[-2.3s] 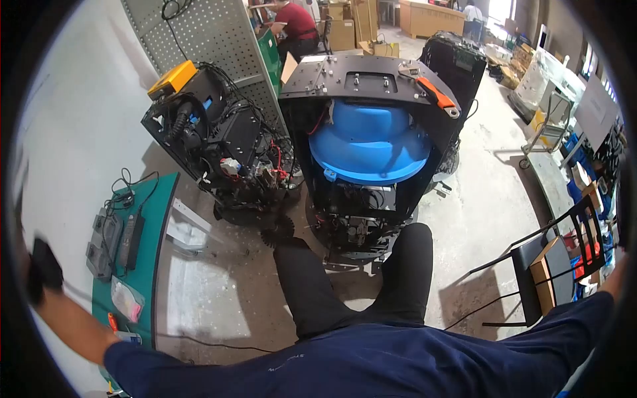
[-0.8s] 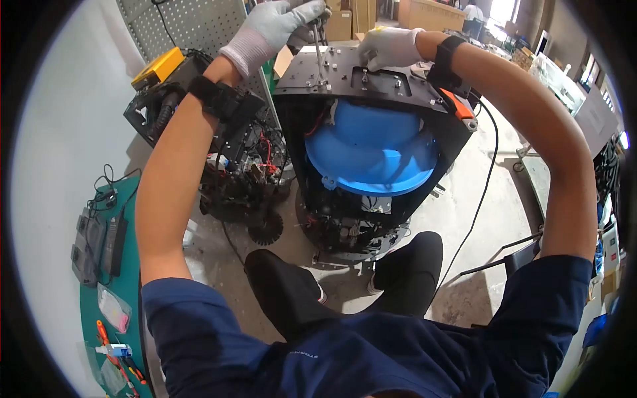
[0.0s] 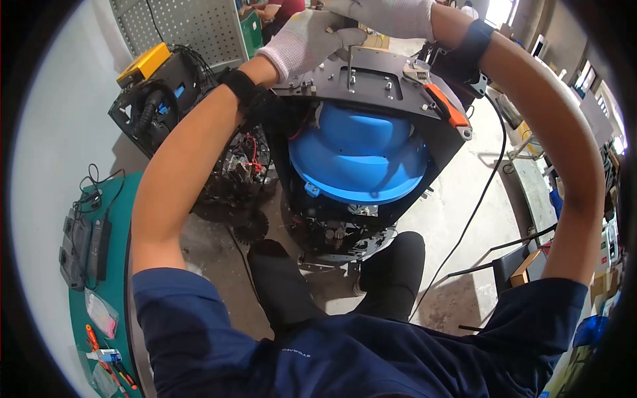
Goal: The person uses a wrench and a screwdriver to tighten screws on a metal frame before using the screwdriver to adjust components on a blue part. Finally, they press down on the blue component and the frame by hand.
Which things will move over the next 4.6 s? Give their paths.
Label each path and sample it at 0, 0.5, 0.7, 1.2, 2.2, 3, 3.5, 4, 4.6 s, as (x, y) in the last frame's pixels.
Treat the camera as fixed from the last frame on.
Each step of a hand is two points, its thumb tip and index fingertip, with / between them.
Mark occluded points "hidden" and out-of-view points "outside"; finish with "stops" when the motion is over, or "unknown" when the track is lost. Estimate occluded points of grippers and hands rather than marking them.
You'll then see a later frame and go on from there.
black-handled screwdriver: (351, 38) (359, 40) (357, 38) (357, 38) (357, 40) (355, 44) (370, 47) (361, 47) (357, 47)
left hand: (363, 37)/(350, 35) (374, 42)/(356, 42) (368, 39)/(349, 40) (368, 39)/(350, 42) (370, 37)/(356, 41) (368, 51)/(357, 42) (372, 64)/(352, 48) (361, 66)/(348, 51) (357, 61)/(352, 48)
right hand: (335, 13)/(345, 13) (345, 8)/(351, 13) (345, 7)/(353, 12) (350, 21)/(353, 12) (352, 22)/(356, 13) (342, 19)/(339, 25) (353, 25)/(359, 13) (336, 22)/(327, 9) (348, 28)/(349, 25)

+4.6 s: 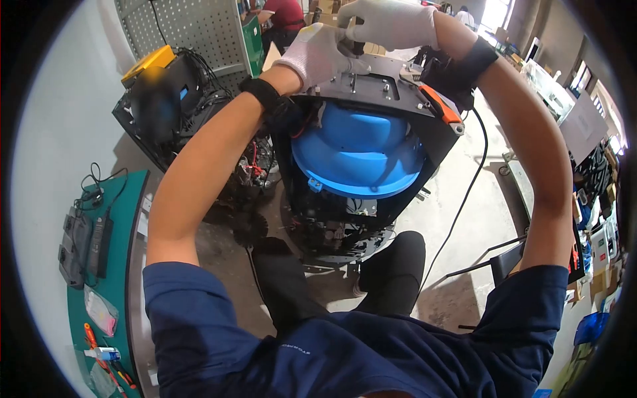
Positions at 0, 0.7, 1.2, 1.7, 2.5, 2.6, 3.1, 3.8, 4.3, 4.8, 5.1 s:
black-handled screwdriver: (357, 52) (354, 50) (358, 50) (360, 50) (357, 48) (358, 46) (364, 31) (396, 7) (406, 23) (412, 82) (394, 90)
left hand: (357, 64)/(352, 53) (363, 70)/(351, 57) (358, 69)/(348, 60) (363, 71)/(352, 60) (359, 71)/(344, 63) (356, 74)/(344, 67) (351, 90)/(347, 85) (363, 86)/(348, 80) (349, 84)/(340, 75) (358, 87)/(353, 78) (354, 90)/(358, 89)
right hand: (350, 34)/(350, 32) (348, 31)/(345, 32) (340, 28)/(340, 30) (343, 36)/(336, 24) (348, 28)/(342, 13) (352, 29)/(345, 16) (366, 12)/(358, 5) outside (417, 8)/outside (423, 89)/(427, 74) (402, 109)/(406, 89)

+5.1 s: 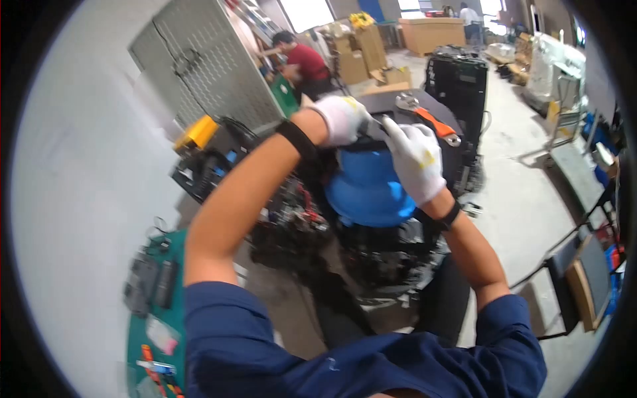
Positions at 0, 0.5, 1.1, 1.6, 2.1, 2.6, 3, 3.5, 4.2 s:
black-handled screwdriver: (379, 124) (388, 128) (388, 131) stops
left hand: (353, 134)/(359, 131) (356, 134)/(356, 132) (358, 136)/(357, 131) (354, 105)/(343, 105) (350, 174)/(345, 174) (353, 175)/(347, 179) (355, 175)/(347, 179) (356, 174)/(347, 180) (362, 181)/(346, 182)
right hand: (392, 139)/(388, 121) (396, 143)/(393, 129) stops

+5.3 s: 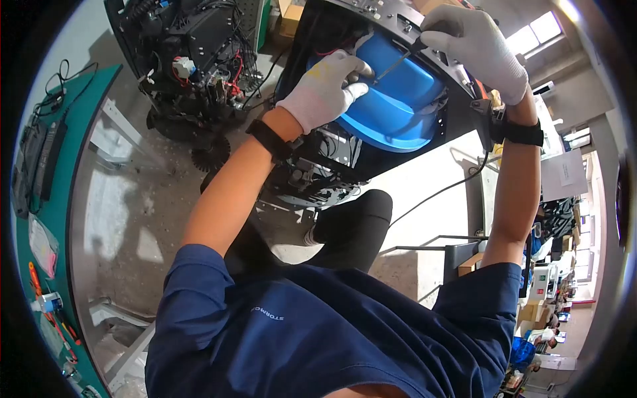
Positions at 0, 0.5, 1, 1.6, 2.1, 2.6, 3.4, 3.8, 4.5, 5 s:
left hand: (363, 89)/(367, 73) (364, 89)/(369, 74) (362, 88)/(366, 74) (398, 75)/(386, 59) (392, 71)/(384, 61) (396, 78)/(385, 67) (385, 70)/(384, 60) (388, 75)/(382, 64) (390, 75)/(387, 61) (394, 66)/(388, 53)
right hand: (428, 38)/(429, 32) (422, 31)/(425, 23) (420, 36)/(422, 31) (406, 27)/(434, 37) (435, 34)/(416, 14) (419, 26)/(417, 19) (406, 37)/(400, 24) (399, 29)/(411, 30) (399, 33)/(384, 15) (413, 22)/(392, 10)

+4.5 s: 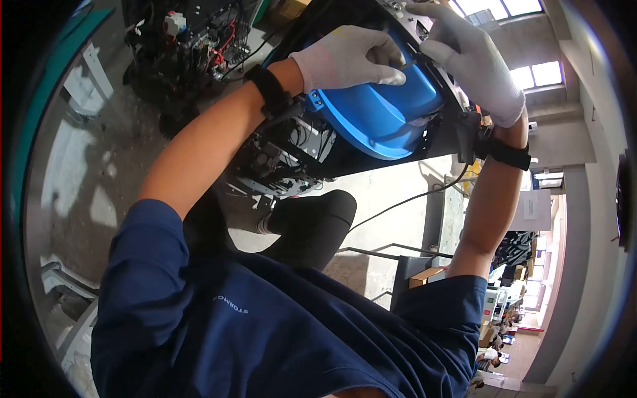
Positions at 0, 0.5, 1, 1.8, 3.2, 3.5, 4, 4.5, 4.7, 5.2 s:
left hand: (395, 78)/(395, 63) (401, 70)/(398, 55) (397, 62)/(391, 60) (284, 185)/(288, 182) (275, 199)/(267, 193) stops
right hand: (425, 38)/(414, 16) (442, 33)/(423, 14) (427, 33)/(434, 41) (456, 28)/(434, 4) (453, 18)/(432, 24) (447, 19)/(428, 12) (454, 20)/(434, 13) (459, 24)/(436, 10) (448, 22)/(435, 7) (451, 26)/(439, 13)

